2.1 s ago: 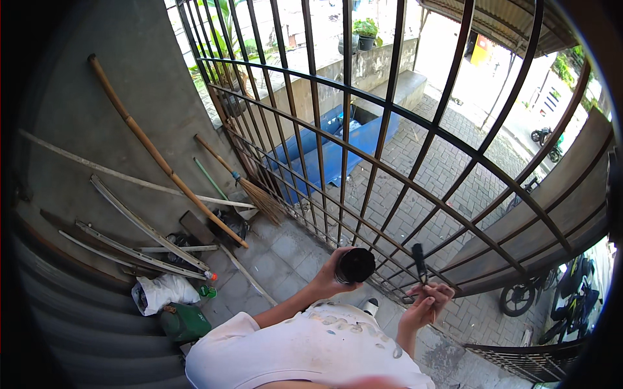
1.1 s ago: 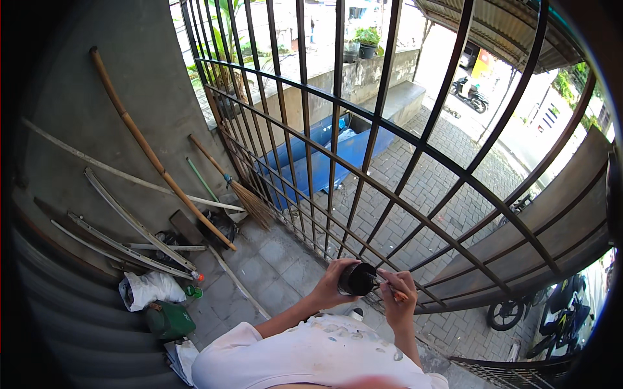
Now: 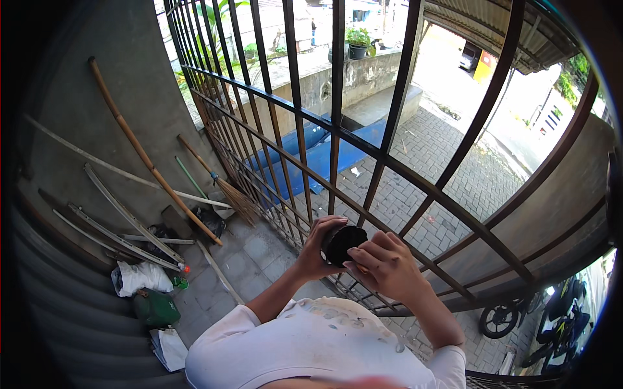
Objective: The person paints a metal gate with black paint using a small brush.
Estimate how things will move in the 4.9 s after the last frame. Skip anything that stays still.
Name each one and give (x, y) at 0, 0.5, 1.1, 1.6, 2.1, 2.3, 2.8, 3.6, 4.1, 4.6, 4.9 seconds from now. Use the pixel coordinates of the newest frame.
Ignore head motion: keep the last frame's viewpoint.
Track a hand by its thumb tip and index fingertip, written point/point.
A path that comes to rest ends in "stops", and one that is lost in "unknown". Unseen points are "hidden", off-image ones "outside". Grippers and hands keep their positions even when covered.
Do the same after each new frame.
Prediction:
small cup of black paint: (344, 245) (336, 248) (312, 254) (279, 259) (258, 267) (260, 269) (286, 269) (362, 279) (382, 279) (366, 266) (359, 253)
small paintbrush with orange handle: (354, 263) (347, 259) (321, 264) (281, 269) (262, 281) (264, 282) (292, 282) (377, 291) (395, 290) (386, 273) (385, 263)
left hand: (351, 265)/(343, 222) (346, 268)/(332, 222) (329, 276)/(310, 227) (291, 278)/(280, 229) (269, 287)/(260, 239) (271, 287)/(262, 242) (293, 285)/(290, 244) (367, 298)/(361, 260) (384, 298)/(383, 262) (366, 286)/(372, 251) (347, 270)/(368, 240)
right hand: (352, 268)/(350, 253) (345, 272)/(346, 259) (319, 278)/(321, 269) (280, 276)/(281, 268) (255, 277)/(256, 271) (261, 276)/(260, 271) (290, 277)/(291, 273) (366, 291)/(370, 287) (385, 289)/(389, 286) (400, 271)/(397, 271) (400, 264)/(395, 264)

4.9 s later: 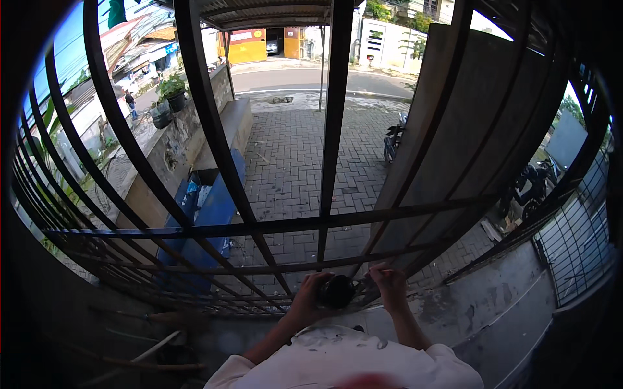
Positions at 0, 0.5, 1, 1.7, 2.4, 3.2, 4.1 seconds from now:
small cup of black paint: (335, 291) (324, 298) (320, 303) (323, 303) (322, 302) (318, 303) (324, 302)
small paintbrush with orange handle: (362, 279) (369, 297) (410, 230) (405, 219) (383, 281) (369, 273) (424, 206)
left hand: (339, 310)/(331, 275) (320, 318)/(323, 281) (318, 322)/(320, 283) (318, 322)/(323, 281) (316, 322)/(326, 281) (312, 324)/(323, 284) (318, 325)/(331, 283)
right hand: (375, 270)/(369, 273) (403, 284)/(394, 288) (444, 211)/(443, 214) (440, 191)/(436, 196) (412, 304)/(417, 294) (407, 307)/(399, 294) (448, 182)/(446, 177)

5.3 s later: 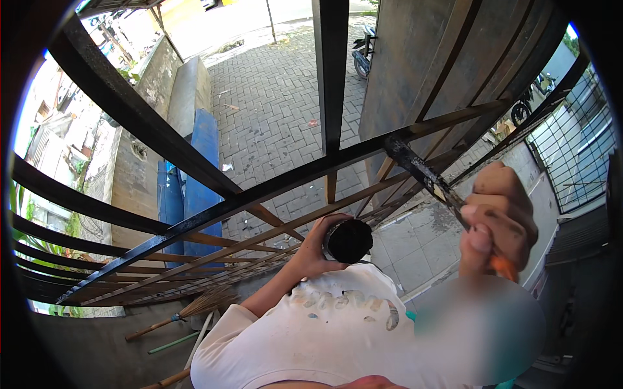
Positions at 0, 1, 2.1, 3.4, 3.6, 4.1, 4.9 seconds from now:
small cup of black paint: (347, 241) (354, 248) (350, 241) (385, 245) (391, 244) (405, 246) (404, 261)
small paintbrush with orange handle: (446, 194) (454, 185) (477, 155) (492, 139) (499, 197) (468, 252) (440, 279)
left hand: (349, 267)/(347, 218) (350, 276)/(355, 223) (351, 268)/(351, 216) (396, 267)/(381, 223) (405, 263)/(384, 224) (416, 261)/(394, 227) (423, 267)/(392, 243)
right hand: (484, 217)/(491, 207) (489, 237)/(475, 220) (525, 148)/(519, 140) (510, 119)/(501, 117) (529, 198)/(514, 180) (470, 257)/(474, 248) (442, 284)/(441, 283)

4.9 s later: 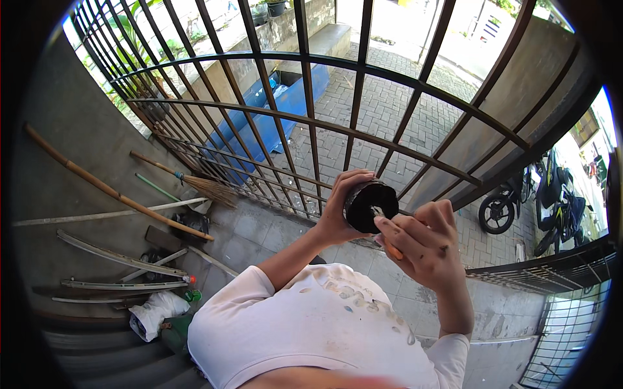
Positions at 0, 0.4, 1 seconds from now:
small cup of black paint: (370, 206) (362, 213) (360, 215)
small paintbrush with orange handle: (385, 226) (368, 237) (366, 240)
left hand: (381, 232)/(371, 177) (377, 240)/(363, 185) (374, 234)/(357, 187)
right hand: (383, 241)/(381, 223) (364, 244)/(362, 228) (359, 239)/(361, 227)

